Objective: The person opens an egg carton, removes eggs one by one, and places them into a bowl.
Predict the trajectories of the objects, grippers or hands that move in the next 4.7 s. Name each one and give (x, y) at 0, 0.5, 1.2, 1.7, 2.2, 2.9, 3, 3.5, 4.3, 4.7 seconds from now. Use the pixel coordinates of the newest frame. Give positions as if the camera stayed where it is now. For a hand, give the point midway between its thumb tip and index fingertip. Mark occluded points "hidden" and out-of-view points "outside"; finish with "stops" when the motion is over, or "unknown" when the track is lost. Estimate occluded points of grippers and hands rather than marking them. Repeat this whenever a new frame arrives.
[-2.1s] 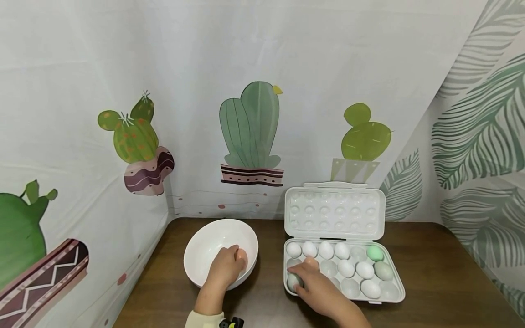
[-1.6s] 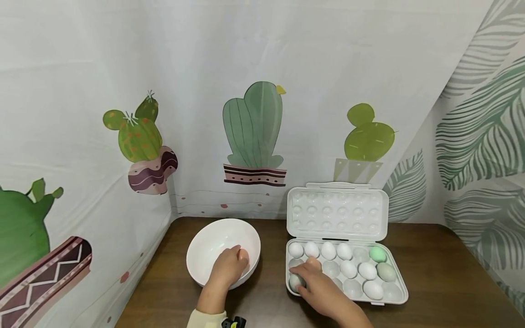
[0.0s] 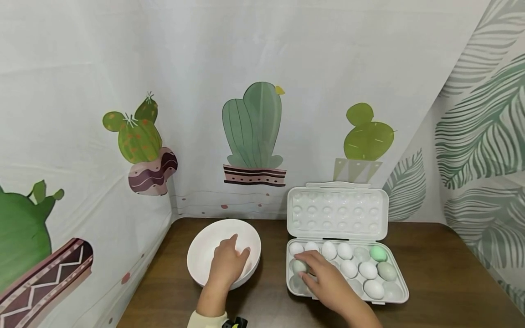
pale grey-green egg: (299, 267) (301, 259) (300, 257) (299, 257) (297, 259) (295, 259) (295, 260) (294, 260) (274, 247) (264, 242)
left hand: (237, 241) (247, 237) (271, 245) (286, 257) (293, 258) (292, 257) (291, 257) (290, 258) (272, 246) (262, 241)
right hand: (290, 263) (293, 256) (293, 254) (292, 254) (291, 256) (291, 257) (291, 257) (291, 256) (300, 253) (301, 254)

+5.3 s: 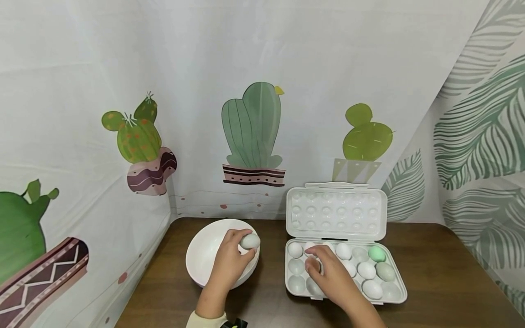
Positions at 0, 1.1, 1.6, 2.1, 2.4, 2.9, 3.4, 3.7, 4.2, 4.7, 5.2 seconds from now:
pale grey-green egg: (250, 241) (244, 251) (245, 255) (247, 258) (247, 258) (247, 259) (245, 259) (245, 259) (245, 257) (244, 254) (242, 253)
left hand: (248, 239) (240, 250) (241, 254) (243, 256) (242, 256) (241, 256) (240, 256) (240, 256) (241, 254) stops

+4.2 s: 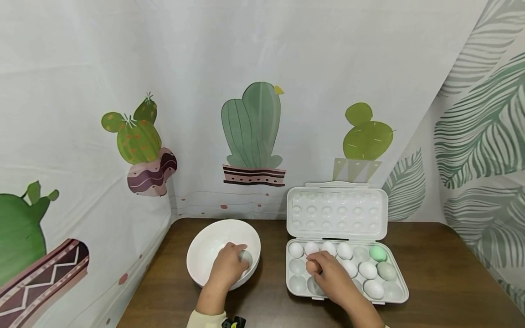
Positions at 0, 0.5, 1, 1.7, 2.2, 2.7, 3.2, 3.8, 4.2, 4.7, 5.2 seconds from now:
brown egg: (313, 266) (313, 266) (313, 266) (313, 265) (311, 260) (308, 257) (304, 259) (301, 260) (299, 259) (297, 259) (291, 255)
left hand: (241, 254) (242, 251) (243, 251) (242, 244) (254, 241) (272, 247) (287, 257) (293, 259) (293, 258) (293, 258) (286, 254)
right hand: (305, 266) (305, 264) (305, 264) (304, 263) (303, 257) (300, 254) (296, 255) stops

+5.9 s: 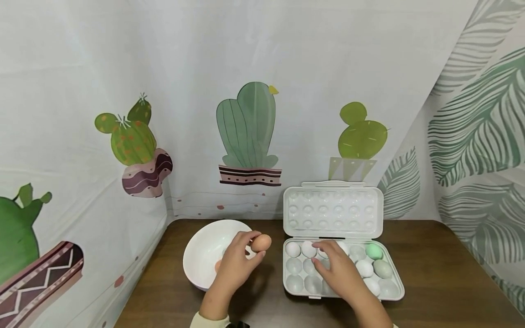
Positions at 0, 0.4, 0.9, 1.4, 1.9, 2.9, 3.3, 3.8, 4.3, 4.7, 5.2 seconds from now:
brown egg: (261, 243) (251, 242) (241, 243) (240, 250) (241, 254) (244, 259) stops
left hand: (257, 242) (248, 241) (237, 242) (234, 249) (236, 254) (239, 258) (239, 259) (239, 260) (238, 260) (238, 258) (239, 253)
right hand: (306, 251) (313, 251) (323, 255) (326, 260) (331, 264) stops

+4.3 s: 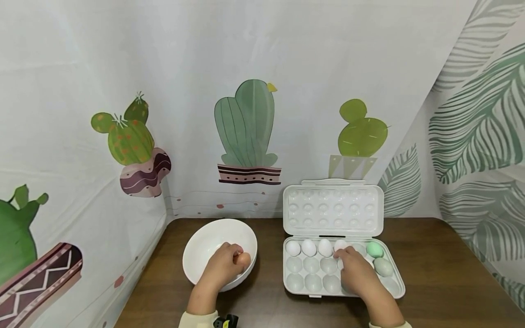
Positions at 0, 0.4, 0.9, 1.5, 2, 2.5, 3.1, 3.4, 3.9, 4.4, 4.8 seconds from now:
white egg: (340, 264) (340, 264) (340, 263) (339, 259) (333, 252) (327, 250) (316, 253) (310, 256) (302, 260) (297, 262) (295, 263)
left hand: (238, 260) (238, 258) (239, 252) (243, 240) (248, 241) (258, 245) (273, 252) (282, 255) (291, 261) stops
right hand: (335, 263) (334, 263) (335, 263) (330, 258) (322, 250) (315, 246) (306, 247) (301, 250) (295, 253) (291, 256) (289, 256)

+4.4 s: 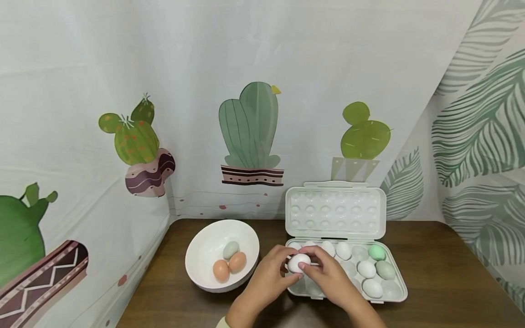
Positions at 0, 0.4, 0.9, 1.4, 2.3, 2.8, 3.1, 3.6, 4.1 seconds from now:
white egg: (299, 263) (298, 264) (293, 261) (284, 254) (260, 243) (249, 244) (244, 248) (236, 256) (234, 265)
left hand: (294, 263) (293, 264) (289, 261) (280, 254) (258, 241) (245, 243) (240, 246) (234, 255) (230, 265)
right hand: (293, 257) (291, 257) (291, 257) (294, 257) (305, 252) (310, 251) stops

